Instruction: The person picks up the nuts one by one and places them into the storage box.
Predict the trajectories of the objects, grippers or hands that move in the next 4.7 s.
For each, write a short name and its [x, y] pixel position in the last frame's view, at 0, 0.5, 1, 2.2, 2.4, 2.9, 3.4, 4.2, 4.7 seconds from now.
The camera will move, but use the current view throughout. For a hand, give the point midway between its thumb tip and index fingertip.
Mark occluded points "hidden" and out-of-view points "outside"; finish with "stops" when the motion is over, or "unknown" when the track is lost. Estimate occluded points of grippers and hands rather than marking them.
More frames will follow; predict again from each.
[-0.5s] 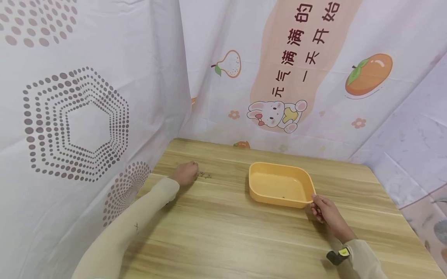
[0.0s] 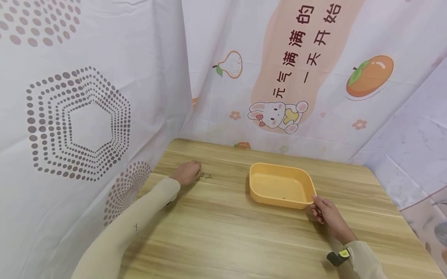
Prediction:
small metal nut: [201, 170] [202, 170] [205, 170] [213, 171] [215, 171] [220, 171] [226, 172] [231, 173] [238, 174]
left hand: [197, 173] [199, 173] [202, 172] [211, 173] [212, 173] [217, 173] [223, 174] [229, 175] [235, 176]

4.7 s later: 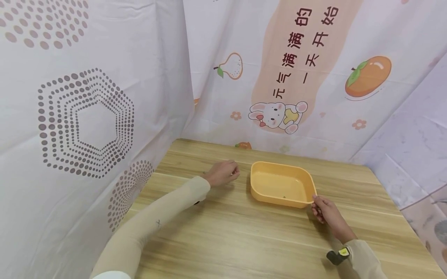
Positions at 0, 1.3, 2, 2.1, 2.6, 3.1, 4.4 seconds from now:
small metal nut: [239, 173] [250, 173] [255, 176] [255, 176] [254, 178] [254, 178] [286, 192]
left hand: [236, 175] [248, 176] [252, 179] [252, 178] [252, 180] [252, 180] [221, 173]

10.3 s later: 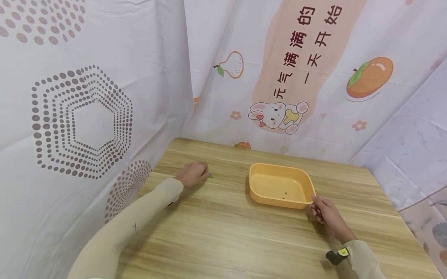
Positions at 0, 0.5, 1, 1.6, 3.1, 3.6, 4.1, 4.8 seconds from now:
small metal nut: [208, 172] [211, 173] [215, 172] [219, 171] [233, 171] [237, 172] [243, 172] [248, 173]
left hand: [205, 175] [208, 175] [212, 174] [215, 173] [230, 173] [234, 173] [239, 174] [246, 175]

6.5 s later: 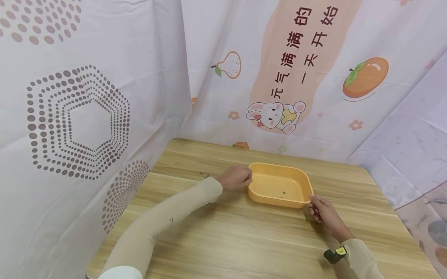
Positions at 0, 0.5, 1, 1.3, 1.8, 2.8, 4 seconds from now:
small metal nut: [251, 180] [281, 193] stops
left hand: [249, 181] [248, 181] [232, 176] [223, 175] [207, 174] [196, 176] [198, 176]

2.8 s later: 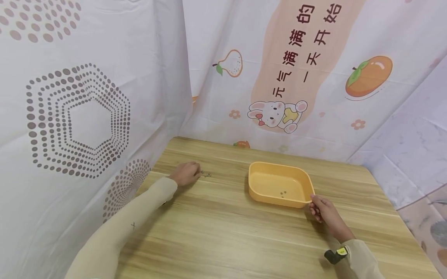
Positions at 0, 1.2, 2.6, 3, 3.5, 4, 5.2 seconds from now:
small metal nut: hidden hidden [200, 170] [201, 170] [203, 169] [205, 169] [216, 170]
left hand: [197, 175] [199, 175] [197, 176] [197, 174] [198, 173] [200, 172] [213, 171]

